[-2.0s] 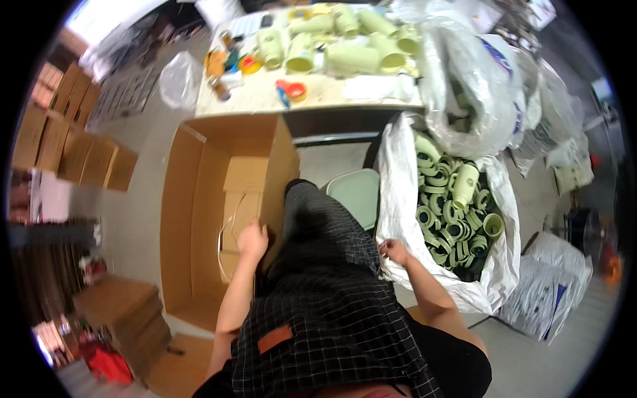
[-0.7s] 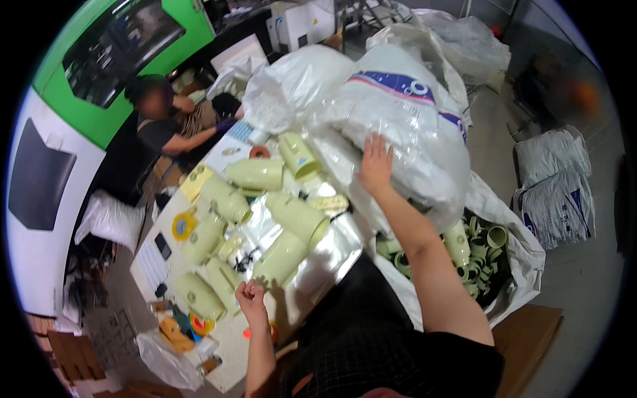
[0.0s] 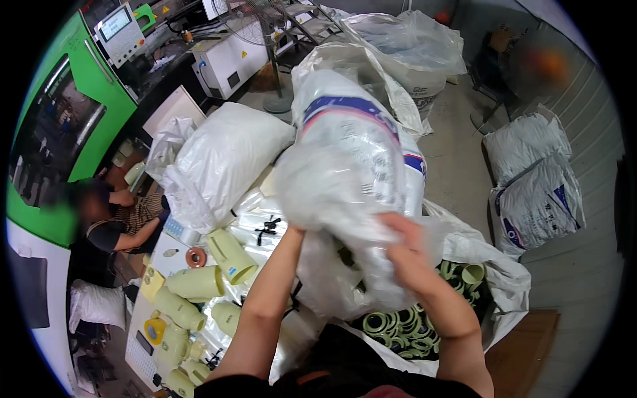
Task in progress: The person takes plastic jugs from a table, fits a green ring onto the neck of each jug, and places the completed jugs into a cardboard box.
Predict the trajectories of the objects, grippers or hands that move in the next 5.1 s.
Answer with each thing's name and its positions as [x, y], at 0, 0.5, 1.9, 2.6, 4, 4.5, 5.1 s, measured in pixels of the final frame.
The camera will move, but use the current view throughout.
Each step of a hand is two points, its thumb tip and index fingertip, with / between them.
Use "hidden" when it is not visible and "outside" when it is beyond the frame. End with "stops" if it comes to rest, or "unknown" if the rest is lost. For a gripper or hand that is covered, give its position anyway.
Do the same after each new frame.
white plastic-lined sack of green cups: [348, 189] [434, 224] [407, 223] [493, 188] [322, 176] [310, 201] [339, 258]
left hand: [326, 194]/[310, 171] [374, 273]/[388, 267] [341, 229]/[337, 220] [478, 172]/[497, 171] [234, 188]/[236, 185] [233, 199]/[210, 185] [336, 335]/[317, 321]
right hand: [385, 248]/[372, 225] [489, 299]/[515, 283] [435, 305]/[462, 279] [511, 245]/[516, 235] [384, 191]/[387, 177] [388, 207]/[397, 188] [347, 305]/[369, 287]

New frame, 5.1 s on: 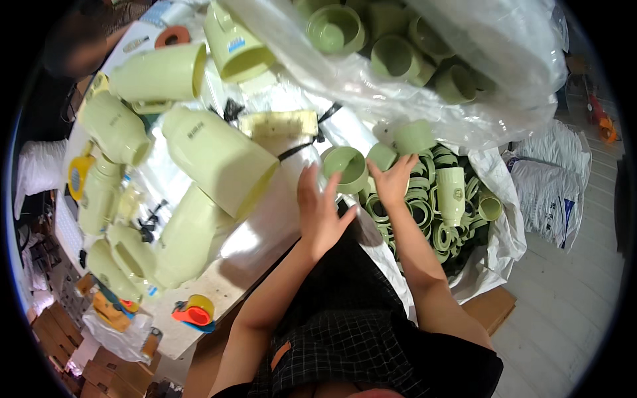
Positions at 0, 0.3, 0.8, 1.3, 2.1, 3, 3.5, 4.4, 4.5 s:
large open cardboard box: [209, 363] [209, 363] [209, 363] [209, 363] [209, 363] outside outside [280, 392] [279, 391]
pale green plastic jug: [382, 176] [382, 176] [382, 176] [382, 176] [410, 170] [409, 165] [406, 200] [380, 242] [383, 239]
green plastic cup cap: [344, 168] [382, 160] [355, 182] [355, 182] hidden hidden hidden hidden hidden
left hand: [354, 206]/[335, 171] [383, 200]/[389, 181] [365, 254]/[378, 236] [332, 244]/[328, 236] [314, 251]/[307, 242] outside [309, 344]/[291, 351] [280, 330]/[274, 341] [276, 324]/[265, 334]
right hand: [368, 162]/[406, 147] [390, 173]/[416, 165] [390, 252]/[395, 239] [387, 273]/[383, 264] [438, 177]/[432, 170] [434, 151]/[412, 147] [420, 187]/[399, 187] [292, 292]/[292, 295] [282, 290]/[282, 294]

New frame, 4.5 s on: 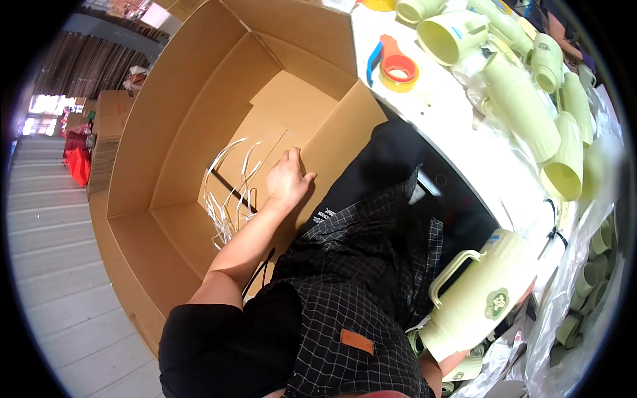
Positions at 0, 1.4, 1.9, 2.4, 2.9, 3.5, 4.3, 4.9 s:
large open cardboard box: [234, 159] [242, 135] stops
white plastic-lined sack of green cups: [587, 279] [599, 278] [602, 286] [598, 298] [591, 284] stops
pale green plastic jug: [481, 294] [420, 227] [501, 225] [551, 254] [497, 196] [442, 183] [421, 233] [413, 245]
green plastic cup cap: hidden [570, 272] [570, 272] [570, 272] [570, 268] [570, 283] [479, 273] [369, 252]
green plastic ring: hidden hidden hidden hidden hidden hidden [461, 369] [449, 298]
left hand: [310, 175]/[294, 157] [417, 166]/[422, 175] [494, 163]/[502, 160] [547, 237]/[544, 232] [479, 157]/[484, 157] [392, 147]/[405, 146] [419, 269]/[414, 215] [398, 231]/[410, 215]
right hand: [402, 182]/[382, 183] [533, 255]/[540, 252] [568, 318]/[567, 308] unknown

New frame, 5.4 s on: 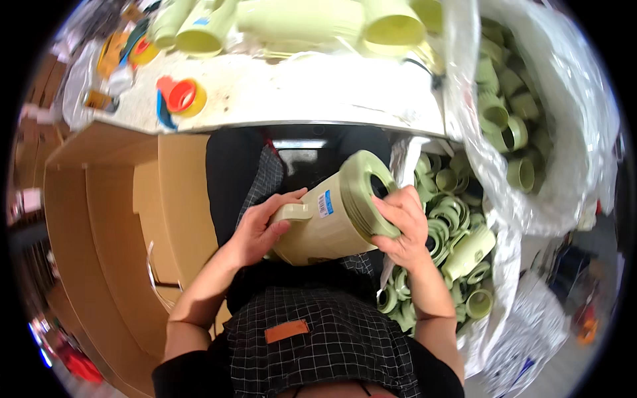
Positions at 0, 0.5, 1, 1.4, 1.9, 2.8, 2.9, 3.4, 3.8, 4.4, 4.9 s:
pale green plastic jug: [326, 219] [330, 217] [324, 227] [328, 223] [326, 220] [327, 213] [327, 213] [327, 213] [327, 213] [327, 213] [192, 193]
green plastic cup cap: [270, 245] [264, 241] [264, 240] [264, 240] [272, 225] hidden hidden hidden hidden [265, 239] [220, 273]
green plastic ring: [370, 195] [365, 191] [342, 219] [375, 202] [376, 187] [375, 186] [375, 186] [375, 186] [375, 186] [375, 186] [134, 156]
clear plastic bag: hidden hidden hidden hidden [348, 87] [348, 87] [348, 87] [350, 102] [364, 106] [374, 126] [160, 195]
left hand: [292, 220]/[301, 202] [316, 254]/[313, 224] [289, 231]/[286, 205] [297, 135]/[297, 121] [321, 107]/[315, 81] [360, 131]/[370, 132] [365, 149]/[377, 148] [343, 106]/[343, 107] [352, 100]/[359, 117] [332, 147]/[329, 144] [192, 266]/[165, 252]
right hand: [363, 243]/[369, 197] [369, 211]/[374, 184] [345, 249]/[346, 209] [372, 170]/[357, 156] [356, 172]/[348, 155] [386, 97]/[389, 82] [379, 104]/[384, 87] [382, 107]/[390, 88] [367, 127]/[371, 115] [419, 165]/[415, 164] [263, 275]/[244, 241]

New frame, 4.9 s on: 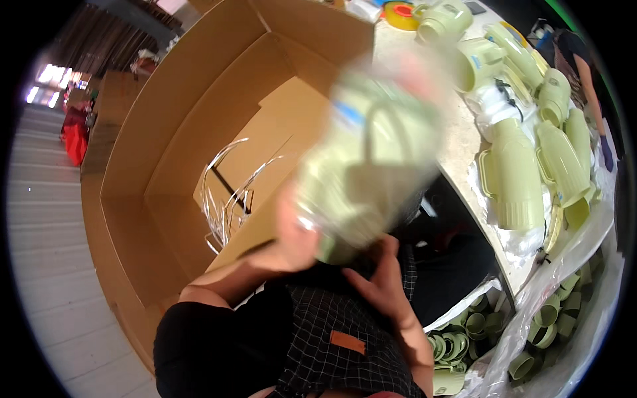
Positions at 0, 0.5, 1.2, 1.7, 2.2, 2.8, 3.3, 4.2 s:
pale green plastic jug: [363, 159] [217, 235] hidden hidden hidden hidden hidden hidden
pale green plastic jug: [516, 174] [516, 174] [403, 256] [427, 200] [419, 205] [425, 273] [421, 279] [423, 282]
green plastic cup cap: [338, 244] [203, 265] hidden hidden hidden hidden hidden hidden
green plastic cup cap: hidden hidden hidden [507, 294] [457, 283] hidden hidden [389, 254]
green plastic ring: hidden hidden hidden hidden hidden [416, 346] [484, 320] [468, 300]
clear plastic bag: [373, 144] [220, 213] hidden hidden hidden hidden hidden hidden
left hand: [313, 210]/[309, 176] [225, 237]/[229, 230] [439, 266]/[457, 256] [423, 165]/[432, 171] [441, 193]/[447, 180] [418, 277]/[466, 257] [416, 261]/[435, 254] [400, 301]/[424, 271]
right hand: [349, 272]/[366, 237] [464, 252]/[483, 248] [507, 284]/[518, 286] [522, 310]/[523, 291] [474, 296]/[466, 270] [408, 324]/[422, 329] [464, 332]/[482, 321] [462, 302]/[479, 286]

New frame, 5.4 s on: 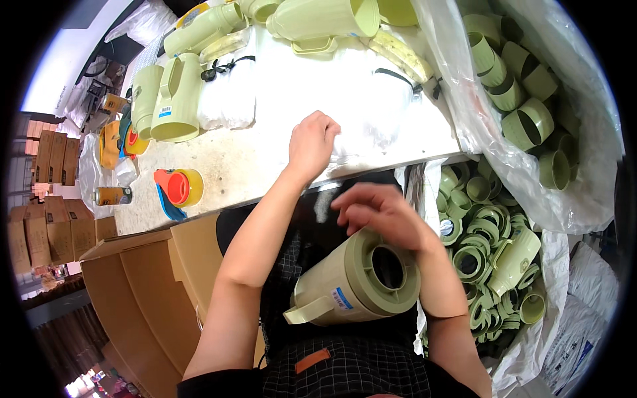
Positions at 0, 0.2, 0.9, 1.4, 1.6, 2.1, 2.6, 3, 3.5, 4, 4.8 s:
pale green plastic jug: [346, 282] [346, 282] [346, 282] [299, 251] [183, 318] [267, 380] hidden hidden hidden hidden hidden
pale green plastic jug: hidden hidden hidden hidden [161, 163] [161, 163] [272, 203] [275, 185] [317, 273] [351, 270] [315, 320]
green plastic cup cap: hidden hidden hidden hidden [229, 364] outside hidden hidden hidden hidden hidden
green plastic cup cap: hidden hidden hidden hidden hidden hidden [537, 122] [542, 133] [397, 252] [344, 327] [291, 323]
green plastic ring: [383, 271] [383, 271] [383, 271] [287, 229] [129, 300] hidden hidden hidden hidden hidden hidden
green plastic ring: hidden hidden hidden hidden hidden hidden hidden hidden hidden [477, 259] [370, 258]
clear plastic bag: [318, 114] [324, 117] [355, 146] [299, 217] [174, 305] [259, 371] hidden hidden hidden hidden hidden
left hand: [333, 126]/[332, 130] [326, 107]/[334, 115] [330, 212]/[324, 206] [278, 313]/[257, 299] [187, 351]/[168, 342] [253, 376]/[255, 365] [249, 240]/[243, 223] [209, 218]/[215, 202] [237, 258]/[249, 240] [294, 217]/[317, 194] [300, 301]/[307, 273]
right hand: [351, 207]/[342, 202] [358, 195]/[357, 187] [443, 176]/[439, 182] [328, 315]/[330, 278] [286, 359]/[252, 330] [312, 273]/[296, 264] [491, 137]/[530, 115] [529, 136]/[554, 134] [398, 252]/[423, 193] [459, 250]/[472, 241] [375, 309]/[370, 259]

